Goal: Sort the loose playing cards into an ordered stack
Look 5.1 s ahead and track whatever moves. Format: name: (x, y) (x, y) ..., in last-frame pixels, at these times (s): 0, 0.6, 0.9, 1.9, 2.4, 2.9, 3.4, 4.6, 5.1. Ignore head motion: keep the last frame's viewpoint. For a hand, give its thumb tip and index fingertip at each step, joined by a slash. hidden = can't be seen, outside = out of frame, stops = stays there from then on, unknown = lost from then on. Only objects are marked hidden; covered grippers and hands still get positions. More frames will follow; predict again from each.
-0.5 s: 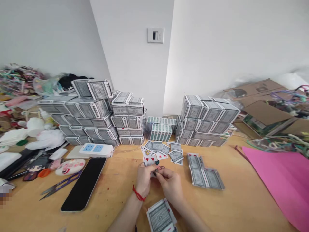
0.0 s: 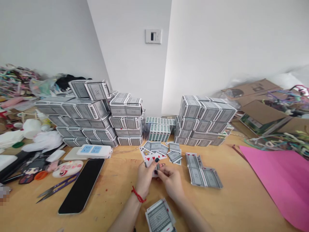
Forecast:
red hearts playing cards: (154, 168) (160, 167) (159, 169) (159, 168) (158, 170) (158, 174) (152, 169) (154, 167) (153, 166)
left hand: (156, 160)/(158, 163) (155, 164)/(155, 170) (154, 164)/(156, 168) (156, 164)/(155, 154) (154, 164)/(155, 162) (160, 165)/(159, 164) (155, 161)/(153, 162) (163, 166)/(160, 166) (160, 163)/(160, 164)
right hand: (157, 172)/(155, 175) (166, 164)/(163, 165) (165, 165)/(164, 166) (166, 163)/(164, 162) (166, 163)/(165, 165) (164, 165)/(163, 168) (159, 169)/(159, 172) (156, 171)/(155, 182) (155, 171)/(154, 180)

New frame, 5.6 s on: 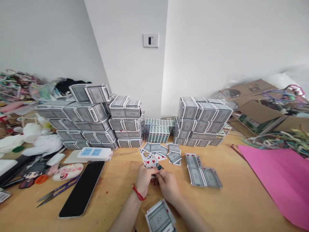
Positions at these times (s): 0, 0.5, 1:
left hand: (161, 166)/(159, 169) (155, 162)/(157, 161) (160, 165)/(159, 162)
right hand: (156, 173)/(155, 183) (158, 168)/(155, 175) (160, 168)/(158, 175)

